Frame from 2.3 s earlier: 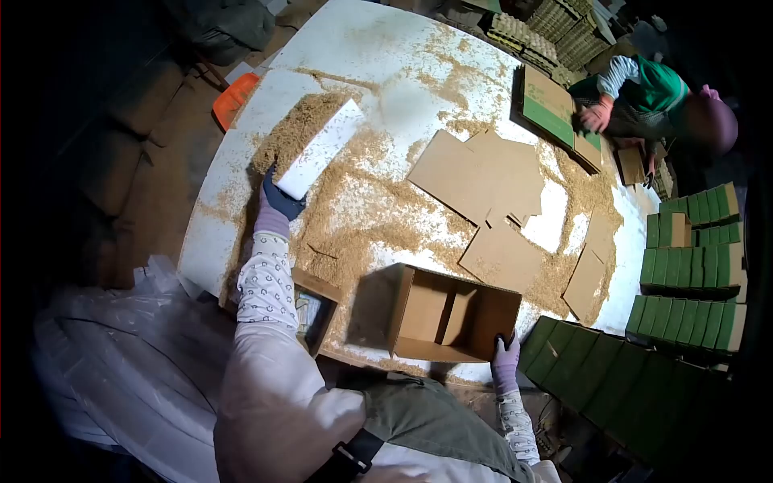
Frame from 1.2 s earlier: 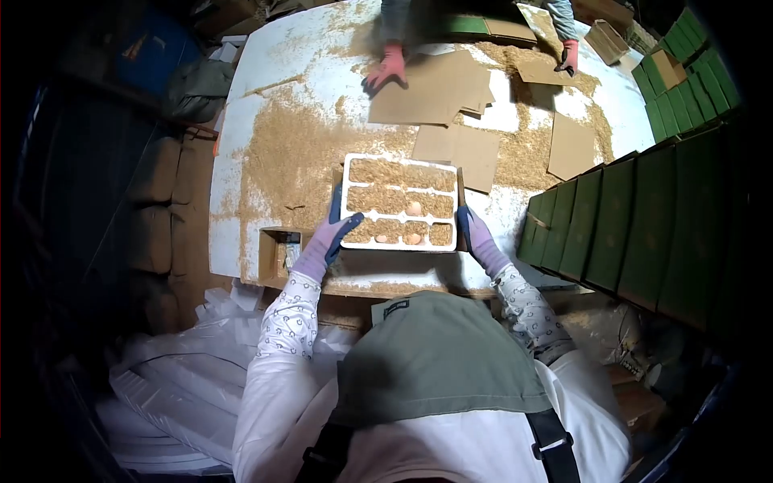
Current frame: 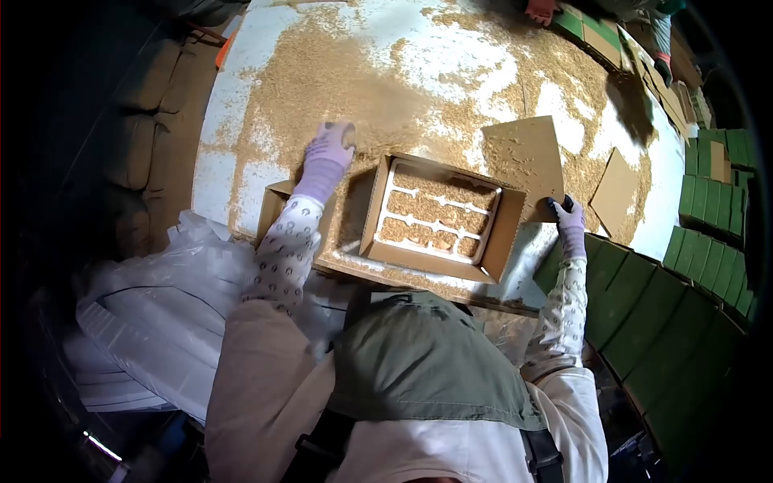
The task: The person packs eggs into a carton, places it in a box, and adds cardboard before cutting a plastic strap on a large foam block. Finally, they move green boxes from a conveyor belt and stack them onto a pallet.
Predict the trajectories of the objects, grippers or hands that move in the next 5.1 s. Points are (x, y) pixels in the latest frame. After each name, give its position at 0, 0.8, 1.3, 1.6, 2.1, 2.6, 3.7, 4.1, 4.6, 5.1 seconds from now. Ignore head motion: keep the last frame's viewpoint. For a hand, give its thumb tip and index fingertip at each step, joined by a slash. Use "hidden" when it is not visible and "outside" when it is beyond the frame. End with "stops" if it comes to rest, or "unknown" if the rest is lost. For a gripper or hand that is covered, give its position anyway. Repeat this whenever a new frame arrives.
green cardboard box with brown flaps: (442, 219) (442, 219) (442, 219) (442, 219) (437, 216) (730, 306) hidden hidden hidden hidden
brown cardboard sheet: (525, 163) (581, 200) (608, 193) (433, 230) (442, 220) hidden hidden hidden hidden hidden
tall stack of green boxes: (640, 326) (640, 326) (640, 326) (640, 326) (640, 326) (640, 326) (700, 296) (649, 139) (699, 212) (729, 249)
left hand: (350, 143)/(346, 127) (317, 220)/(301, 209) (287, 214)/(279, 201) (347, 191)/(343, 173) (413, 198)/(407, 180) (662, 362)/(692, 251) unknown
right hand: (552, 201)/(554, 197) (586, 265)/(587, 256) (591, 280)/(615, 256) (453, 283)/(452, 258) (487, 230)/(493, 220) (635, 476)/(650, 475) unknown

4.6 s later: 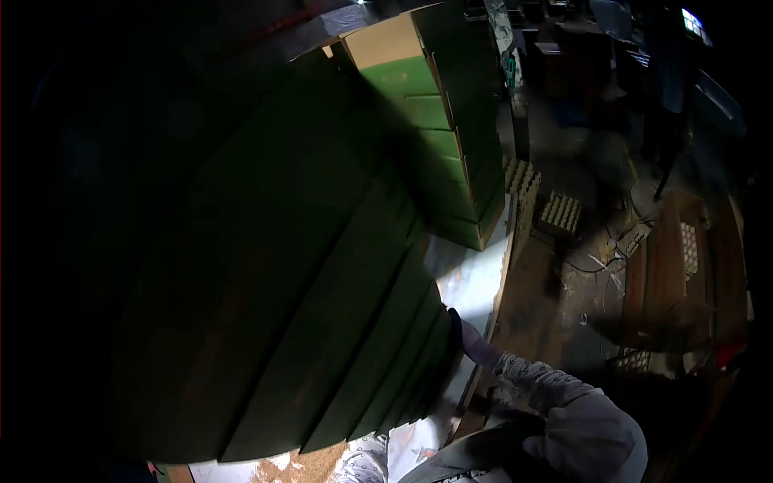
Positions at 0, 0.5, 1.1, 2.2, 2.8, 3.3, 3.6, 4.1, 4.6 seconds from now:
tall stack of green boxes: (302, 302) (361, 146) (306, 415) stops
flattened green and brown carton: hidden hidden hidden hidden hidden outside hidden hidden (323, 394)
left hand: (367, 375)/(384, 361) (378, 288)/(395, 271) (369, 451)/(348, 452) unknown
right hand: (451, 323)/(442, 313) (466, 206)/(458, 209) (496, 313)/(505, 304) outside outside outside outside outside (373, 416)/(383, 406)

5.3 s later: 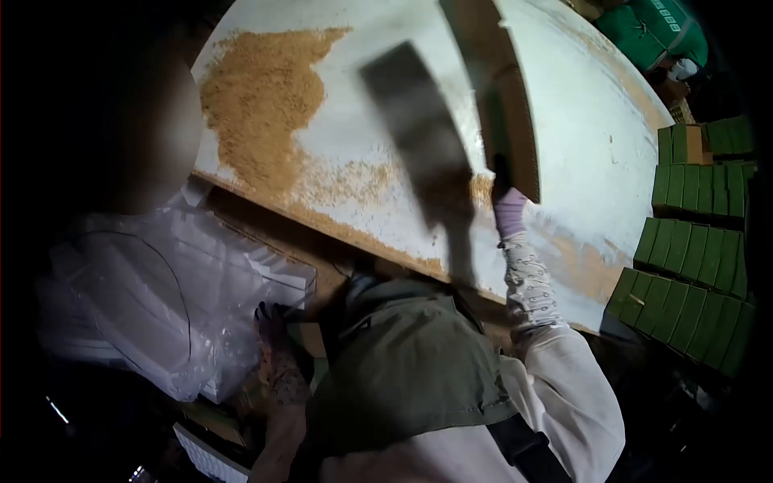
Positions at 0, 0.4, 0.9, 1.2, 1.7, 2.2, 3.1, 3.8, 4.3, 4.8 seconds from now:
flattened green and brown carton: (498, 97) (477, 194) (194, 115) (151, 114) (296, 67) (166, 73) (241, 384) (251, 382) stops
left hand: (279, 307)/(262, 304) (263, 336)/(255, 329) (214, 318)/(211, 317) (207, 322)/(209, 326) (217, 305)/(221, 305) (216, 315)/(223, 319) (341, 377)/(352, 374) (255, 380)/(259, 381) (182, 351)/(194, 345) (193, 347)/(195, 344)
right hand: (497, 173)/(496, 164) (450, 280)/(461, 268) (214, 188)/(222, 162) (151, 143)/(160, 130) (311, 92)/(319, 89) (193, 74)/(199, 73) (212, 366)/(208, 358) (262, 344)/(258, 340) (192, 261)/(194, 253) (140, 263)/(142, 256)

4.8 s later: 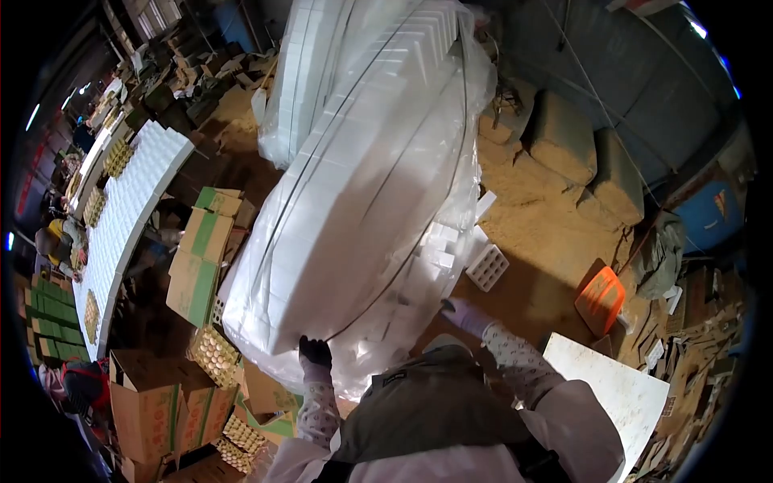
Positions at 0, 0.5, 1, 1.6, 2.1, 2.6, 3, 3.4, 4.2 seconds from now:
long white foam block of nested trays: (356, 193) (362, 174) (359, 159) (350, 213) (349, 333) outside outside outside outside
gray plastic strap: (393, 278) (423, 214) (429, 181) (390, 184) (423, 428) outside outside outside (480, 455)
gray plastic strap: (302, 175) (302, 175) (319, 162) (287, 198) (291, 280) outside hidden hidden outside
left hand: (305, 338)/(310, 346) (296, 342)/(300, 344) (289, 342)/(295, 344) (272, 336)/(280, 345) outside unknown
right hand: (442, 311)/(446, 298) (465, 122)/(476, 117) (455, 85)/(457, 86) (428, 34)/(430, 33) (349, 70)/(345, 68) (88, 300)/(86, 294) unknown

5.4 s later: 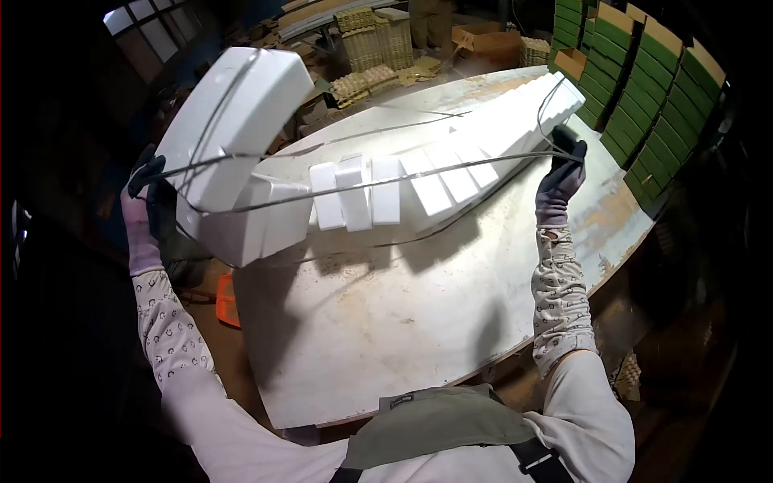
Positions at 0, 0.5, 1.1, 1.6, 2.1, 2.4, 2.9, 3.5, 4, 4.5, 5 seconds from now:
long white foam block of nested trays: (362, 187) (429, 137) (429, 137) (429, 137) hidden hidden hidden hidden hidden hidden hidden
gray plastic strap: (380, 182) (486, 290) (568, 260) hidden hidden hidden hidden hidden hidden hidden hidden
left hand: (155, 172)/(155, 152) (459, 233)/(454, 210) (585, 236)/(579, 226) (625, 221)/(619, 216) (679, 241)/(674, 244) (692, 227)/(687, 226) (718, 190)/(715, 188) (690, 166)/(688, 169) (680, 108)/(676, 104) (663, 98)/(660, 102) (654, 90)/(652, 92)
right hand: (578, 147)/(560, 134) (573, 323)/(585, 298) (648, 335)/(649, 333) (657, 363)/(653, 369) (722, 247)/(722, 248) (714, 259)/(712, 262) (712, 220)/(711, 224) (705, 171)/(704, 174) (691, 138)/(690, 142) (664, 88)/(662, 91) (655, 87)/(653, 89)

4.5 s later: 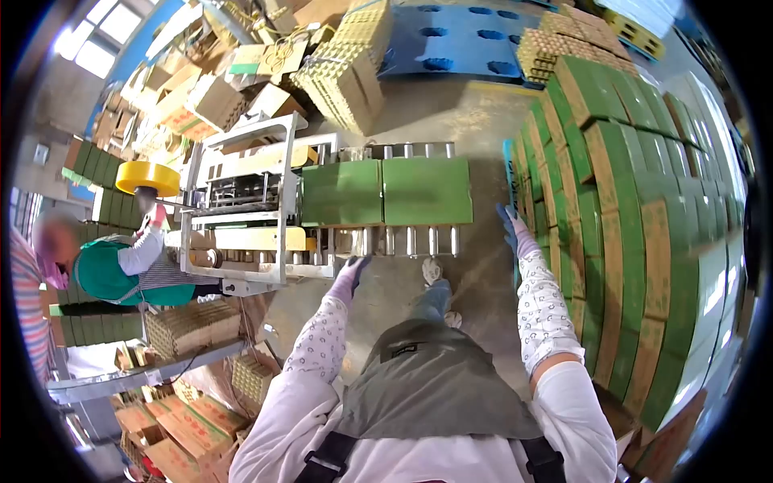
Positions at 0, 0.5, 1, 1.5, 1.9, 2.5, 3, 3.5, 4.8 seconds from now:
sealed green box: (426, 191) (432, 197) (477, 129) (370, 134) (404, 140) (573, 195) hidden hidden hidden
sealed green box: (342, 193) (344, 194) (377, 282) (373, 259) (375, 263) (351, 322) (652, 369) (695, 369) (680, 342)
sealed green box: hidden hidden (312, 192) (312, 192) (391, 198) (446, 261) hidden hidden (704, 384)
left hand: (364, 255)/(360, 253) (349, 209)/(354, 207) (383, 303)/(376, 303) (376, 278)/(371, 282) (380, 289)/(374, 287) (340, 361)/(351, 344) (588, 456)/(607, 429) (681, 411)/(693, 389) (658, 394)/(674, 354)
right hand: (504, 210)/(507, 210) (462, 183)/(459, 184) (512, 127)/(503, 133) (391, 123)/(388, 127) (435, 136)/(430, 139) (606, 259)/(608, 241) unknown

